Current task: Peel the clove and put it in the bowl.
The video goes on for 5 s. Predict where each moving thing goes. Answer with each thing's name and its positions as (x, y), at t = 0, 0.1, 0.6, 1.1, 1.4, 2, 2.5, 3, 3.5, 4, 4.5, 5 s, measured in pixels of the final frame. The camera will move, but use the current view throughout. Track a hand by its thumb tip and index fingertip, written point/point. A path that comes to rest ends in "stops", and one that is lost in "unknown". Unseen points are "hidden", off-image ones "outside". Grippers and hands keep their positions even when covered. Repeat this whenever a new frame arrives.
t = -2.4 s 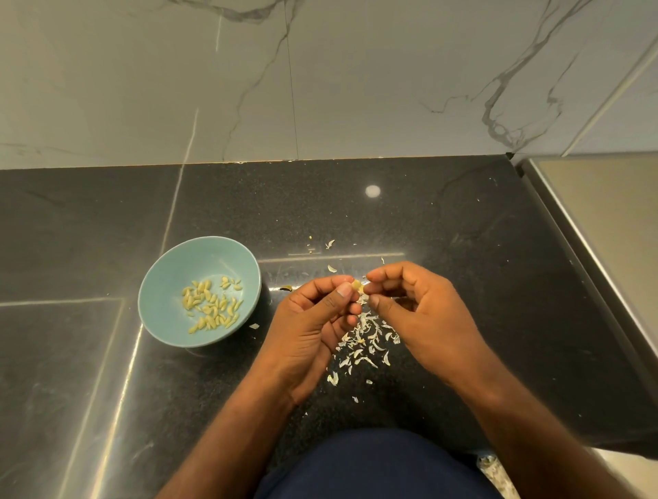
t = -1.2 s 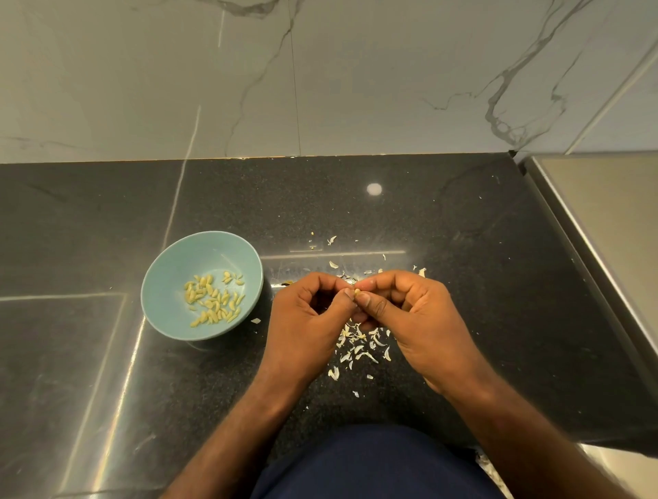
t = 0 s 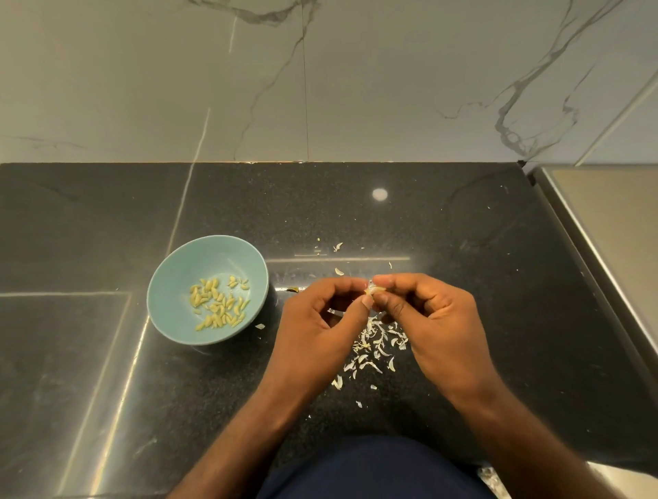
small garlic clove: (373, 290) (373, 292) (356, 303) (362, 301) (360, 304) (369, 295) (367, 295) (365, 303) (366, 307) (364, 305) (355, 317) (372, 299)
left hand: (367, 298)/(372, 283) (367, 297)/(376, 287) (360, 304)/(360, 314) (358, 301)/(363, 307) (364, 301)/(367, 307) (341, 295)/(339, 301) (353, 296)/(348, 302) (352, 295)/(358, 302) (364, 302)/(356, 328) (362, 301)/(351, 331) (354, 289)/(352, 329) (366, 300)/(373, 306)
right hand: (377, 298)/(374, 279) (374, 299)/(370, 280) (365, 311)/(358, 299) (372, 304)/(359, 292) (369, 309)/(359, 291) (379, 301)/(377, 286) (382, 301)/(369, 293) (373, 307)/(368, 304) (368, 308)/(367, 327) (363, 306)/(367, 343) (361, 320)/(355, 319) (373, 302)/(369, 329)

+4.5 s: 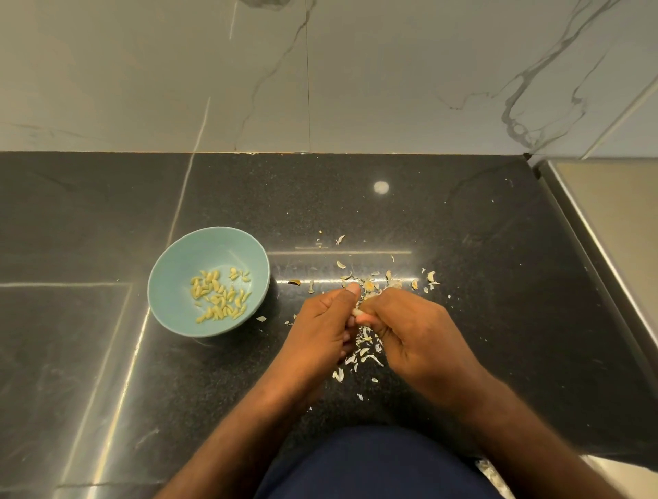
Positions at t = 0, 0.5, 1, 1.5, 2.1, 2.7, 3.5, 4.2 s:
small garlic clove: (358, 311) (375, 293) (359, 300) (361, 306) (357, 303) hidden hidden hidden
left hand: (357, 283)/(354, 323) (369, 293)/(376, 299) (343, 277)/(356, 294) (352, 293)/(351, 288) (351, 305)/(340, 282) (310, 317)/(315, 318) (363, 310)/(369, 301) (366, 304)/(373, 305)
right hand: (364, 313)/(357, 312) (376, 296)/(372, 322) (362, 306)/(361, 317) (357, 312)/(360, 310) (365, 305)/(365, 284) (258, 289)/(254, 269) (422, 296)/(418, 292) (428, 284)/(426, 282)

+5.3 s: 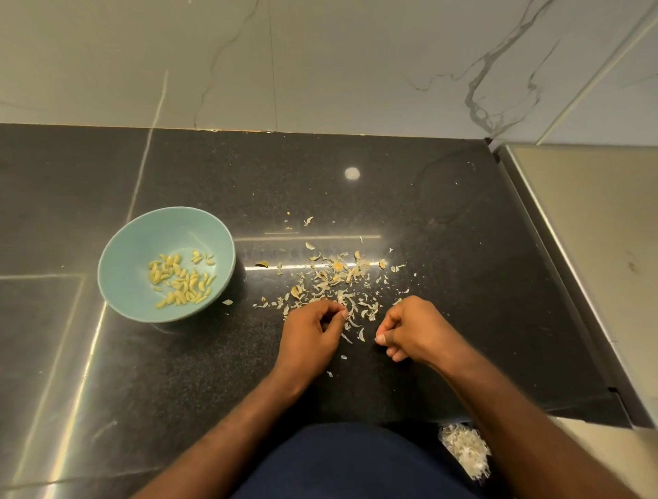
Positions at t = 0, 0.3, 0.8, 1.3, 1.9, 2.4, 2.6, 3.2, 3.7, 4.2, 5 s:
plump garlic clove: (377, 341) (377, 340) (376, 343) (355, 312) (332, 284) (329, 279) (338, 268) (336, 281) (339, 278) (338, 272) (329, 273)
left hand: (345, 311)/(349, 311) (346, 311)/(349, 308) (344, 312)/(349, 309) (345, 311)/(354, 311) (324, 286)/(333, 290) (325, 285)/(325, 293) (325, 282)/(325, 291) (337, 290)/(337, 276) (333, 284)/(339, 270) (334, 279)/(342, 268) (323, 271)/(326, 263)
right hand: (381, 339)/(381, 342) (378, 336)/(380, 341) (378, 341)/(374, 341) (356, 313)/(353, 297) (337, 291)/(335, 271) (333, 287)/(330, 273) (346, 280)/(337, 265) (342, 287)/(336, 281) (342, 283)/(338, 284) (334, 278)/(337, 284) (333, 278)/(327, 279)

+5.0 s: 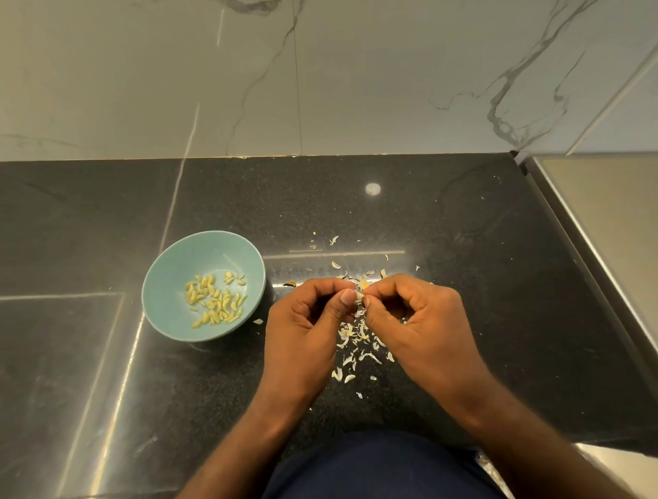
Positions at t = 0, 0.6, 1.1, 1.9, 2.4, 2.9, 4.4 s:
left hand: (352, 292)/(355, 284) (350, 290)/(358, 282) (355, 298)/(360, 280) (342, 287)/(350, 286) (356, 291)/(363, 287) (345, 294)/(345, 277) (361, 297)/(364, 298)
right hand: (363, 300)/(357, 301) (355, 294)/(357, 297) (356, 293)/(361, 301) (352, 305)/(354, 285) (359, 295)/(353, 276) (369, 291)/(366, 275) (368, 302)/(362, 284)

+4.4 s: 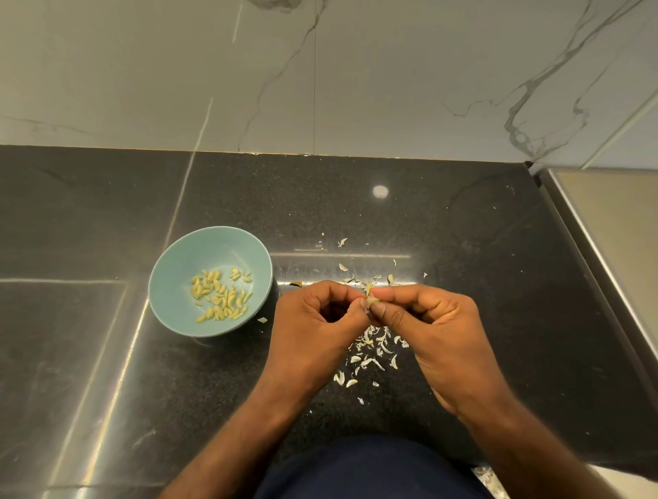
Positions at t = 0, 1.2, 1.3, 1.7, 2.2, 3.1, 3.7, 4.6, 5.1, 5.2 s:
small garlic clove: (391, 278) (391, 278) (391, 278) (391, 278) (391, 278) (386, 277) (403, 375) (408, 372) stops
left hand: (371, 303)/(374, 305) (371, 305)/(381, 297) (370, 304)/(381, 296) (342, 303)/(347, 309) (313, 324)/(322, 339) (339, 313)/(350, 302) (349, 333)/(354, 323) (346, 327)/(354, 324) stops
right hand: (378, 309)/(372, 290) (377, 310)/(372, 290) (375, 310)/(370, 292) (370, 309)/(367, 289) (280, 255)/(267, 252) (387, 269)/(384, 278) (405, 370)/(400, 370) (408, 365)/(403, 364) (407, 361)/(405, 366) (404, 360)/(402, 364)

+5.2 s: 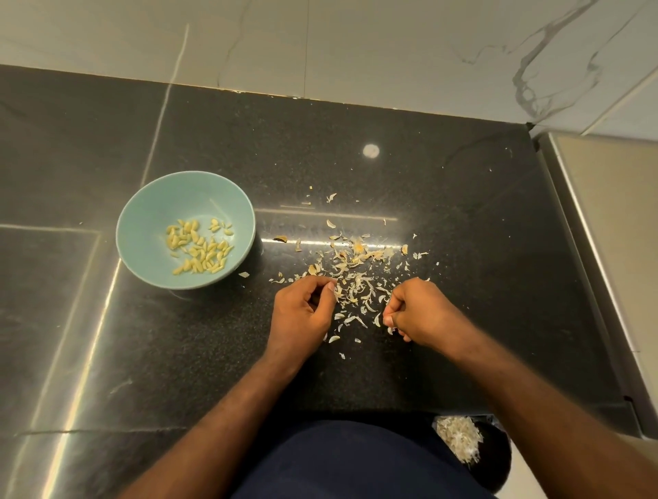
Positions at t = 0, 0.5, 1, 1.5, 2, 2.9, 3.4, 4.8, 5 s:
small garlic clove: (391, 329) (368, 279) (369, 255) (352, 255) (358, 254) (362, 238) (358, 249) (363, 239) (363, 237)
left hand: (331, 284)/(338, 282) (369, 284)/(374, 278) (352, 265)/(353, 249) (344, 251)/(348, 250) (352, 257)/(356, 255) (348, 233)/(358, 236) (353, 250)/(357, 250) (349, 244)/(365, 237) (362, 245)/(369, 236)
right hand: (387, 319)/(385, 323) (374, 281)/(366, 275) (371, 258)/(365, 250) (360, 271)/(350, 248) (360, 263)/(355, 256) (370, 247)/(363, 235) (362, 259)/(355, 247) (371, 245)/(368, 230) (371, 246)/(367, 232)

